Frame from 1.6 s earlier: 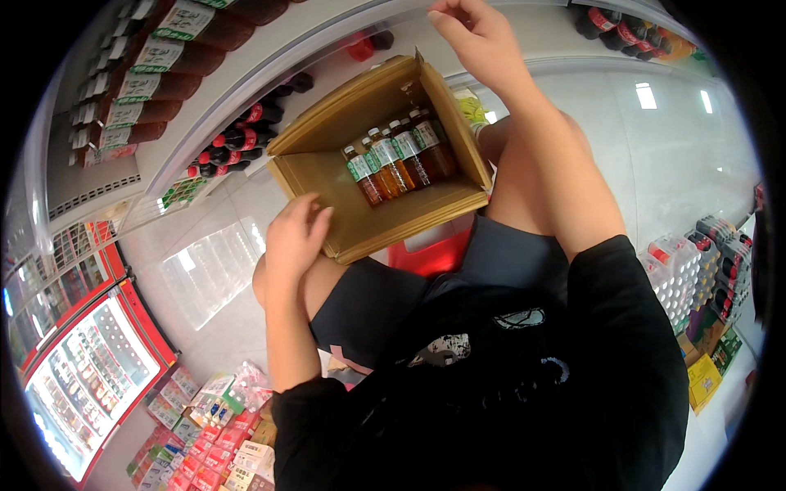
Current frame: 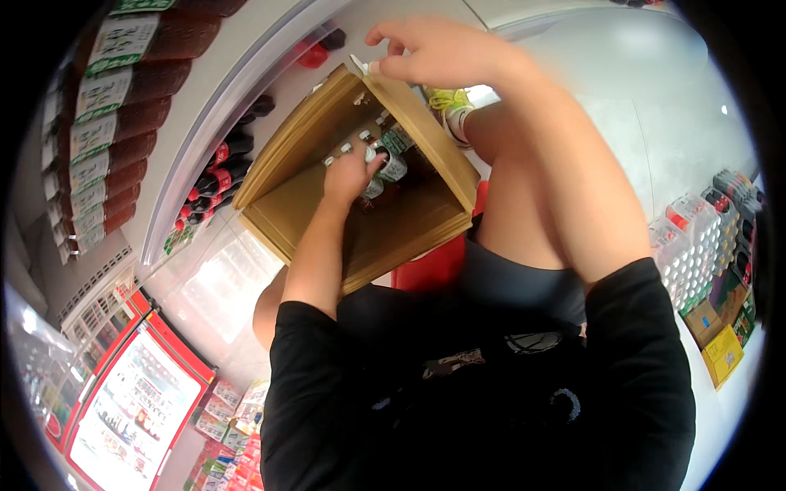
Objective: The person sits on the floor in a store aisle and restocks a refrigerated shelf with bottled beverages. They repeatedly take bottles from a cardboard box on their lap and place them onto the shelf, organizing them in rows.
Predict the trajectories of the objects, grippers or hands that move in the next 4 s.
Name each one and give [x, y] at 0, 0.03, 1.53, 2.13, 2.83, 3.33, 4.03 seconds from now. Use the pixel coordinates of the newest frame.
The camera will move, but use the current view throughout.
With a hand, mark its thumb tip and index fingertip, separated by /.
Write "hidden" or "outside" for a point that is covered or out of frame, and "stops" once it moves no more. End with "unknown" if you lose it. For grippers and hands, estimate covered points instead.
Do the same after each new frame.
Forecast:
amber tea bottle with green-white label: [370, 182] [373, 181] [273, 293] outside hidden hidden hidden
dark tea bottle with green-white label: [389, 164] [391, 168] [376, 170] [438, 53] [481, 96] [462, 22] [454, 14]
left hand: [383, 157]/[362, 154] [383, 163]/[362, 159] [271, 277]/[191, 315] unknown
right hand: [374, 65]/[371, 42] [376, 69]/[372, 44] [397, 198]/[310, 155] [432, 126]/outside [442, 170]/[427, 57] [443, 95]/[450, 12] [438, 50]/[454, 11]

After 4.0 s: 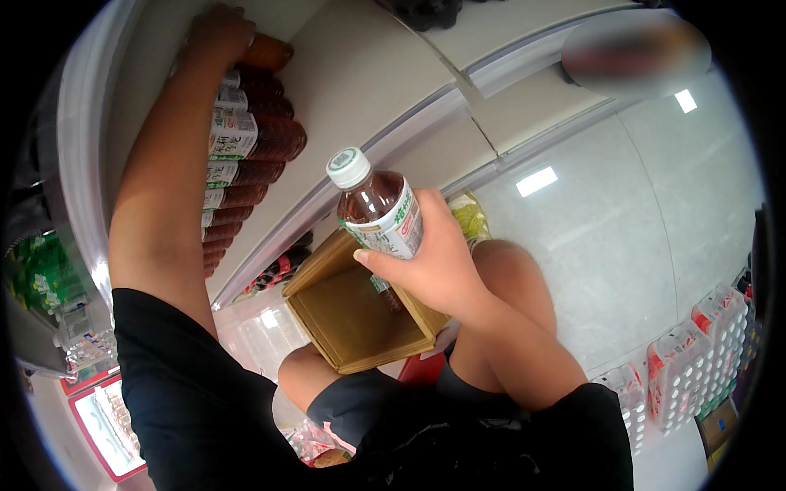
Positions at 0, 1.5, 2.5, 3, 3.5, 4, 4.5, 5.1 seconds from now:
dark tea bottle with green-white label: [383, 217] [319, 81] [259, 58] [260, 63] [267, 62] hidden hidden hidden
left hand: [233, 45]/[236, 27] [239, 31]/[240, 42] [237, 59]/[240, 30] [236, 70]/[261, 44] [243, 69]/[251, 45] [304, 70]/[305, 21] [331, 311]/[327, 298] [322, 324]/[308, 304]
right hand: [365, 255]/[398, 201] [399, 190]/[418, 155] [385, 198]/[389, 186] [379, 203]/[382, 188] [378, 205]/[384, 193] [374, 202]/[378, 191] [375, 188]/[382, 179] [374, 288]/[385, 272]

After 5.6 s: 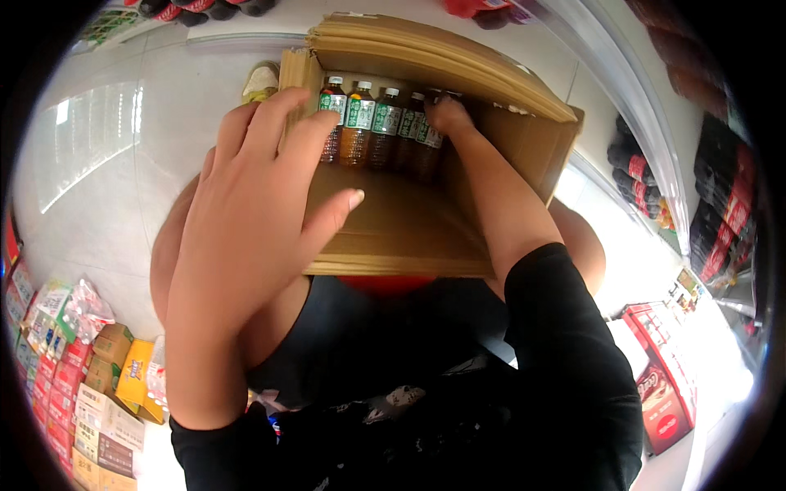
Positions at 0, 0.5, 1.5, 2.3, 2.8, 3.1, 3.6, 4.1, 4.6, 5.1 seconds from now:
amber tea bottle with white cap: [427, 145] [427, 145] [427, 145] hidden hidden [472, 125] [561, 226] [568, 350] [498, 289] [505, 279]
amber tea bottle with white cap: [408, 133] [408, 133] [408, 133] [401, 152] [396, 159] [428, 168] [527, 372] [552, 470] [620, 470] [630, 419]
left hand: [329, 194]/[321, 119] [321, 200]/[321, 121] [335, 202]/[329, 123] [339, 183]/[332, 126] [337, 172]/[325, 119] [345, 155]/[323, 117] [417, 188]/[431, 130] [522, 293]/[592, 272] [496, 314]/[517, 254] [505, 301]/[508, 252]
right hand: [422, 107]/[437, 99] [428, 104]/[430, 93] [440, 113]/[438, 111] [434, 123]/[444, 126] [437, 135]/[446, 140] [457, 130]/[469, 134] [525, 249]/[545, 252] [553, 396]/[569, 400] [626, 378]/[640, 393] [628, 342]/[647, 326]

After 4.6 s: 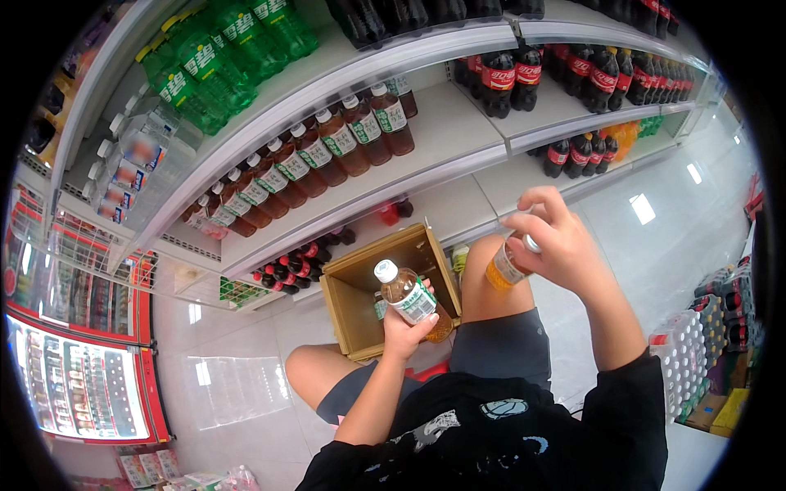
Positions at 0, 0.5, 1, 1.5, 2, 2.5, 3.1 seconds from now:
amber tea bottle with white cap: [413, 301] [426, 296] [441, 279] [451, 264] [452, 258] [451, 259] [401, 280]
amber tea bottle with white cap: [511, 261] [514, 238] [518, 227] [522, 223] [520, 228] [519, 224] [514, 234]
left hand: [437, 316]/[421, 284] [447, 309]/[425, 288] [454, 292]/[435, 272] [465, 284]/[445, 256] [456, 269]/[424, 242] [457, 274]/[424, 239] [408, 293]/[367, 265]
right hand: [520, 244]/[513, 231] [509, 235]/[521, 210] [493, 260]/[517, 221] [490, 261]/[523, 220] [485, 260]/[518, 219] [484, 258]/[520, 212] [492, 234]/[497, 207]

